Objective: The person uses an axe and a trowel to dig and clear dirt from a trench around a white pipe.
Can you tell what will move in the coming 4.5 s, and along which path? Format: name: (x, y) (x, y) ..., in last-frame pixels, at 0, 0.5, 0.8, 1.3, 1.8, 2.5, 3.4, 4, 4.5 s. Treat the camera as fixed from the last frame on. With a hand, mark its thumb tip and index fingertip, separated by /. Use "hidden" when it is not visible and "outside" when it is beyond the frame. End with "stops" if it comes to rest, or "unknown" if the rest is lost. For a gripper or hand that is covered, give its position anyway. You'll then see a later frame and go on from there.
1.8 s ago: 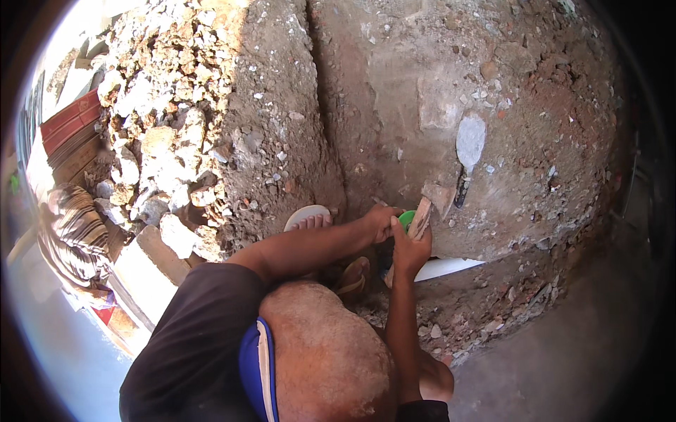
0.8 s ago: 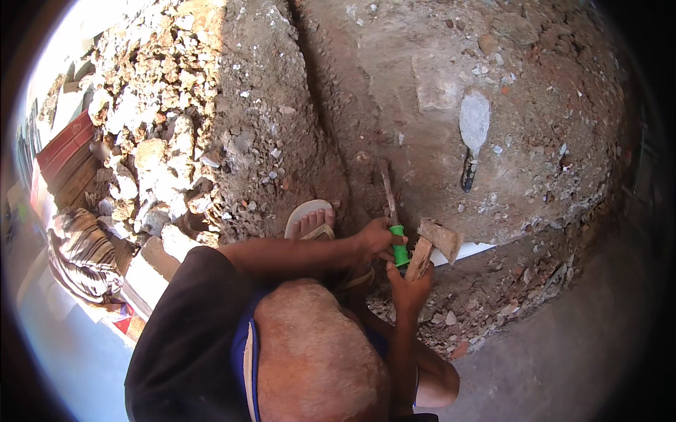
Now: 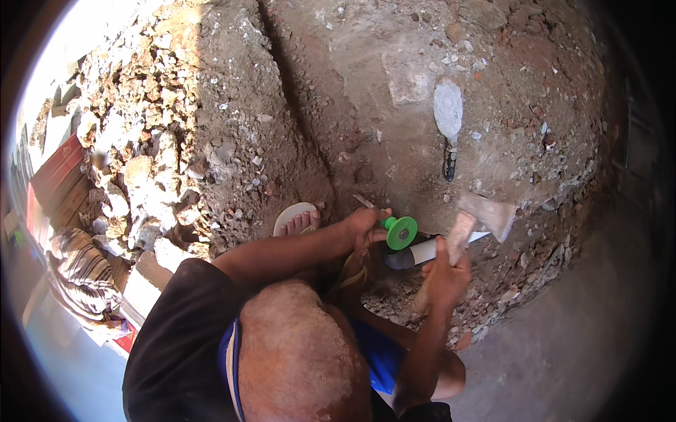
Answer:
chisel with green grip: (388, 223) (386, 221) (390, 212) (395, 216) (381, 224) (387, 216) (386, 217) (346, 227) (256, 192)
axe with wooden handle: (456, 241) (439, 264) (451, 281) (411, 254) (402, 231) (401, 252) (415, 266) (498, 140) (498, 151)
left hand: (389, 211)/(391, 216) (387, 209)/(389, 214) (392, 199)/(396, 203) (396, 204)/(400, 210) (387, 224)/(386, 227) (390, 206)/(394, 209) (395, 216)/(393, 220) (348, 244)/(354, 229) (268, 206)/(267, 186)
right hand: (441, 243)/(442, 242) (421, 267)/(426, 263) (450, 268)/(467, 269) (414, 257)/(425, 254) (387, 241)/(409, 233) (385, 261)/(397, 255) (399, 275)/(405, 274) (480, 162)/(496, 157) (348, 178)/(335, 165)

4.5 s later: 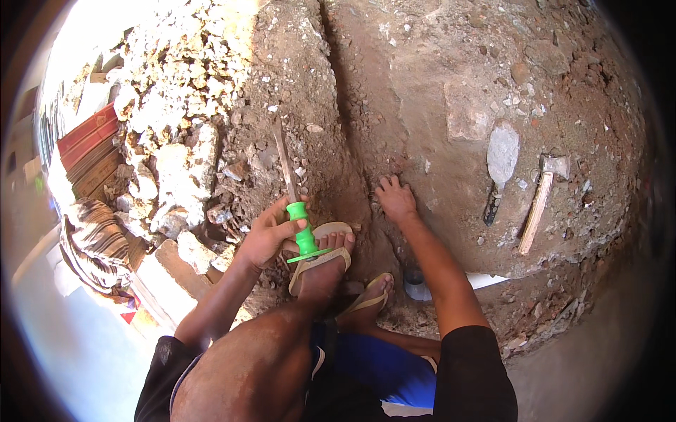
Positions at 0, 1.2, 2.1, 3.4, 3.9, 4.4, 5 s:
chisel with green grip: (295, 205) (304, 207) (308, 208) (379, 242) (407, 238) (420, 236) (437, 239)
axe with wooden handle: (539, 203) (539, 203) (539, 203) (539, 203) (542, 196) (545, 216) (497, 318)
left hand: (305, 222)/(306, 200) (312, 223)/(315, 205) (318, 226)/(320, 207) (383, 254)/(384, 250) (409, 238)/(414, 238) (423, 217)/(428, 229) (433, 216)/(441, 227)
right hand: (385, 200)/(375, 185) (430, 137)/(418, 124) (378, 143)/(378, 145) (459, 211)/(470, 199) (530, 213)/(551, 212) (538, 212)/(537, 218) (477, 310)/(496, 292)

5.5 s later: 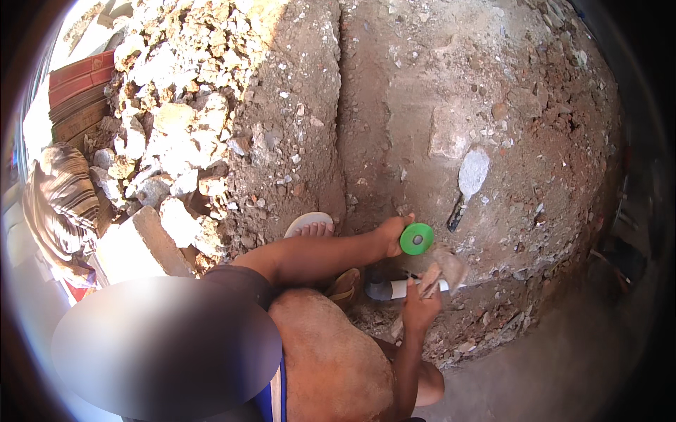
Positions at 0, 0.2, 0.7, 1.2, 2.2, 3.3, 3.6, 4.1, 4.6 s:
chisel with green grip: (415, 234) (420, 236) (423, 234) (423, 236) (384, 245) (411, 226) (411, 226) (405, 231) (412, 222)
axe with wooden handle: (428, 283) (488, 344) (501, 349) (432, 285) (426, 299) (480, 312) (436, 266) (412, 269) (427, 280)
left hand: (411, 215)/(417, 224) (416, 214)/(423, 224) (417, 213)/(423, 223) (419, 215)/(425, 226) (388, 233)/(389, 236) (409, 204)/(415, 214) (410, 201)/(416, 211) (409, 216)/(415, 225) (420, 224)/(415, 228)
right hand: (410, 282)/(421, 278) (467, 305)/(481, 309) (498, 318)/(513, 317) (415, 277)/(426, 272) (405, 295)/(414, 292) (457, 288)/(466, 286) (418, 270)/(423, 267) (393, 274)/(400, 269) (411, 275)/(417, 272)

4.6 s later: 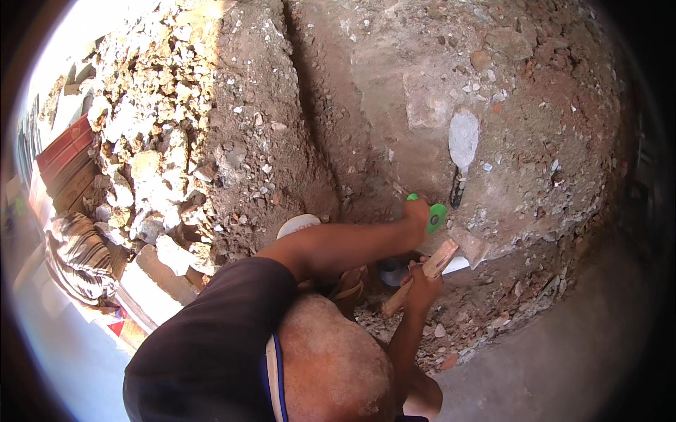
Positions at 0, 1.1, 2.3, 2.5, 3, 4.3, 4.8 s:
chisel with green grip: (416, 200) (407, 211) (320, 210) (318, 214) (298, 227) (297, 223) (299, 221)
axe with wooden handle: (433, 266) (455, 280) (503, 168) stops
left hand: (425, 202)/(420, 206) (417, 207)/(413, 214) (331, 218)/(332, 225) (326, 222)/(328, 228) (307, 240)/(313, 241) (304, 236)/(309, 235) (305, 234)/(309, 233)
right hand: (415, 263)/(422, 258) (434, 275)/(440, 268) (394, 178)/(398, 166) (370, 176)/(376, 166) (346, 159)/(345, 152) (361, 179)/(380, 169) (353, 176)/(370, 172)

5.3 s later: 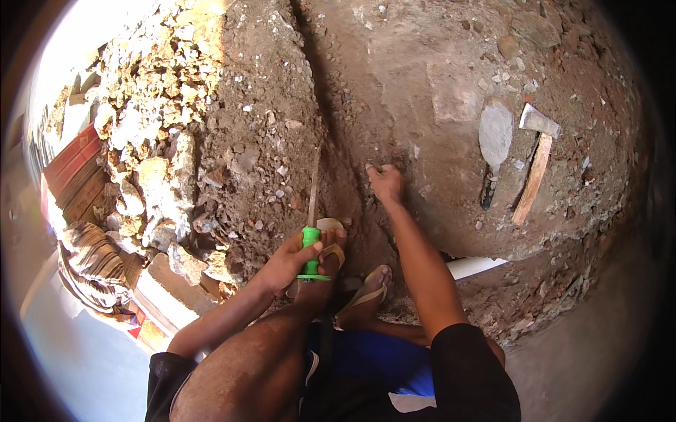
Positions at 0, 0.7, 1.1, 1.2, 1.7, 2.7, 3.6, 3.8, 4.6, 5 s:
chisel with green grip: (312, 229) (311, 231) (311, 230) (306, 229) outside (141, 360) (178, 402) (190, 398) (89, 347) (95, 321)
trowel with black handle: (494, 150) (494, 150) (494, 150) (494, 150) (472, 139) (338, 58) (347, 99) (353, 101) (353, 105) (365, 128)
left hand: (321, 244)/(325, 241) (322, 246)/(324, 243) (322, 247)/(325, 242) (316, 250)/(319, 242) outside (106, 384)/(106, 378) (106, 403)/(123, 406) (103, 418)/outside (155, 386)/(85, 331) (156, 375)/(83, 302)
right hand: (372, 164)/(381, 166) (391, 173)/(392, 172) (422, 141)/(425, 129) (488, 146)/(500, 134) (480, 171)/(494, 167) (352, 82)/(354, 74) (368, 125)/(364, 107) (364, 138)/(374, 117) (370, 130)/(374, 127) (357, 158)/(361, 150)

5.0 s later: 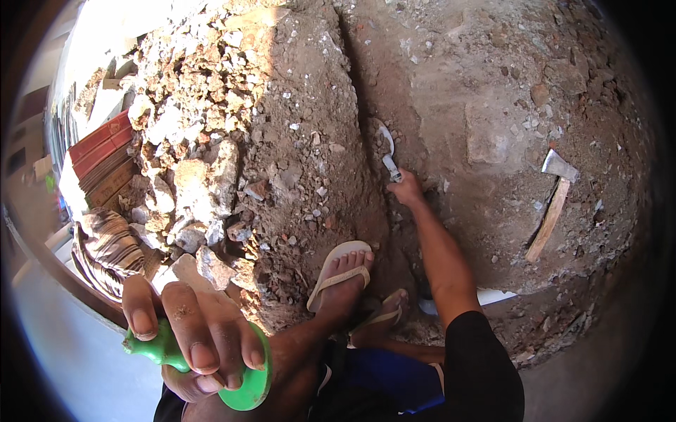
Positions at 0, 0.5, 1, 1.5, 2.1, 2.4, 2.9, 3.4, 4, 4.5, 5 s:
chisel with green grip: (143, 340) (148, 351) (146, 347) (153, 334) (167, 330) (156, 320) (154, 314) (165, 308) (194, 322) (192, 323) (214, 331)
trowel with black handle: (388, 154) (434, 119) (399, 136) (390, 146) (382, 165) (471, 76) (385, 120) (370, 133) (391, 159) (403, 165) (395, 170)
left hand: (212, 393)/(126, 319) (233, 396)/(143, 324) (233, 387)/(152, 317) (235, 384)/(151, 297) (250, 381)/(174, 289) (232, 376)/(159, 283) (229, 364)/(161, 279) (244, 361)/(169, 271) (272, 374)/(201, 282) (265, 375)/(199, 285) (289, 378)/(227, 281)
right hand: (378, 183)/(382, 176) (423, 140)/(421, 138) (397, 163)/(404, 163) (398, 175)/(400, 171) (386, 197)/(388, 190) (438, 119)/(434, 113) (390, 150)/(394, 147) (378, 167)/(382, 159) (394, 192)/(395, 186) (395, 201)/(402, 195) (396, 207)/(401, 201)

